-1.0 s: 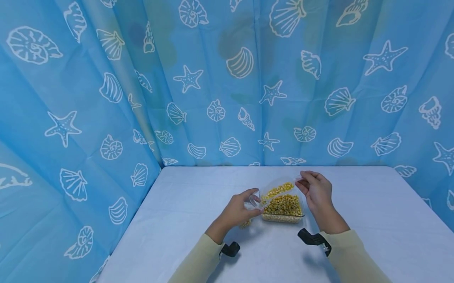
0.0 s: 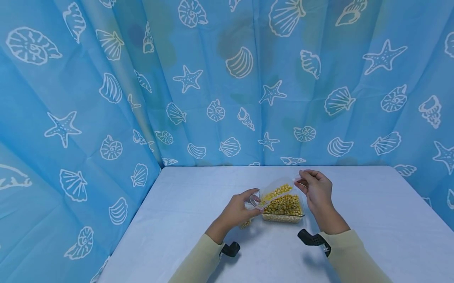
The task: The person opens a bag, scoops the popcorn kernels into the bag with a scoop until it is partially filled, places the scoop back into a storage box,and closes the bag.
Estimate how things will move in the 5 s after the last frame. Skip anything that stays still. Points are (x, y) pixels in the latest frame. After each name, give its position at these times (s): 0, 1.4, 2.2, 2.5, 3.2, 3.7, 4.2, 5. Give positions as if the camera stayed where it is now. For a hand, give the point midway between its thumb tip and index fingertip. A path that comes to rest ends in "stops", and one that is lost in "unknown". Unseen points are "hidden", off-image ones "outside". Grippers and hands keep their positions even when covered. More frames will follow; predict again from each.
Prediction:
translucent plastic scoop: (277, 189) (277, 187) (276, 186) (276, 186) (289, 186) (290, 188) (284, 187) (281, 193)
left hand: (263, 197) (263, 195) (262, 194) (262, 194) (260, 192) stops
right hand: (302, 169) (301, 165) (298, 164) (299, 163) (313, 164) (310, 165) (302, 165) (296, 171)

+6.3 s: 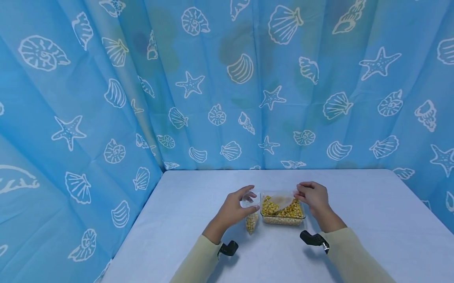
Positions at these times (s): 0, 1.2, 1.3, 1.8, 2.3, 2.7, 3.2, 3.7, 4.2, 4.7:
translucent plastic scoop: (283, 201) (286, 193) (286, 191) (284, 187) (279, 190) stops
right hand: (300, 182) (311, 176) (310, 175) (308, 170) (302, 171) (300, 169) (299, 168) stops

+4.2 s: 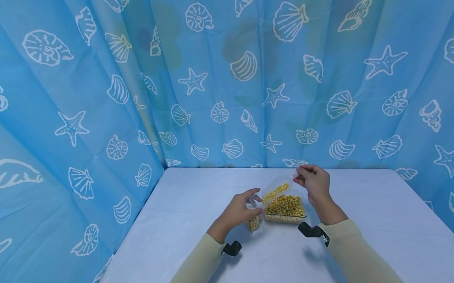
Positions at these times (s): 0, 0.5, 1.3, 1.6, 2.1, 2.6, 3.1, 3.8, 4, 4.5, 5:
translucent plastic scoop: (278, 187) (278, 187) (277, 186) (278, 186) (281, 182) (293, 187) (299, 191) (302, 196) (302, 198) (298, 201) (293, 203)
left hand: (265, 196) (265, 196) (265, 195) (264, 195) (263, 192) stops
right hand: (299, 165) (299, 165) (298, 164) (297, 164) (304, 162) (313, 164) (318, 166) (312, 168) (313, 172) (314, 179) (312, 187)

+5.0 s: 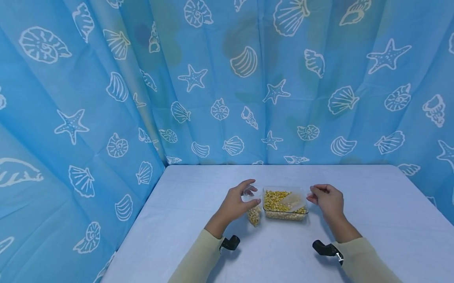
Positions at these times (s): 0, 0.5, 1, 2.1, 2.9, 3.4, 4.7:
translucent plastic scoop: (294, 200) (292, 202) (292, 201) (291, 188) (284, 181) (279, 182) (276, 183)
right hand: (313, 184) (312, 190) (314, 192) (319, 178) (310, 169) (304, 169) (299, 165)

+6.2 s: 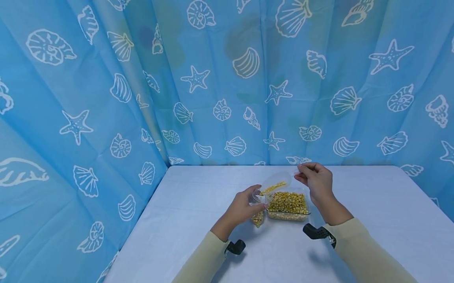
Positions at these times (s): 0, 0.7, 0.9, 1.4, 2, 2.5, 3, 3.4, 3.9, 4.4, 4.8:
translucent plastic scoop: (277, 183) (277, 182) (277, 182) (277, 182) (277, 183) (280, 183) (289, 182) (293, 188) (296, 188) (294, 190) (292, 191)
right hand: (300, 164) (299, 164) (300, 164) (301, 164) (299, 164) (301, 164) (311, 163) (317, 163) (319, 164) (313, 165) (310, 168)

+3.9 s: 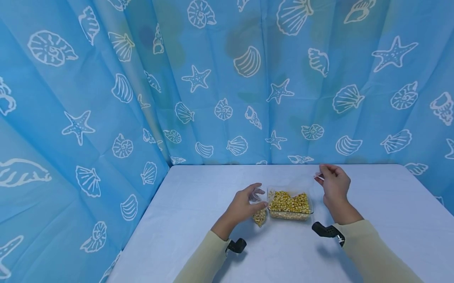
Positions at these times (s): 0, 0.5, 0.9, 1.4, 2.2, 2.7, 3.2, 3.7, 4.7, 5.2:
translucent plastic scoop: (298, 187) (296, 189) (294, 191) (292, 193) (287, 195) (288, 197) (289, 198) (292, 195) (292, 190) (293, 183)
right hand: (322, 163) (315, 164) (312, 168) (307, 169) (300, 177) (304, 179) (310, 180) (316, 182) (317, 179) (317, 170)

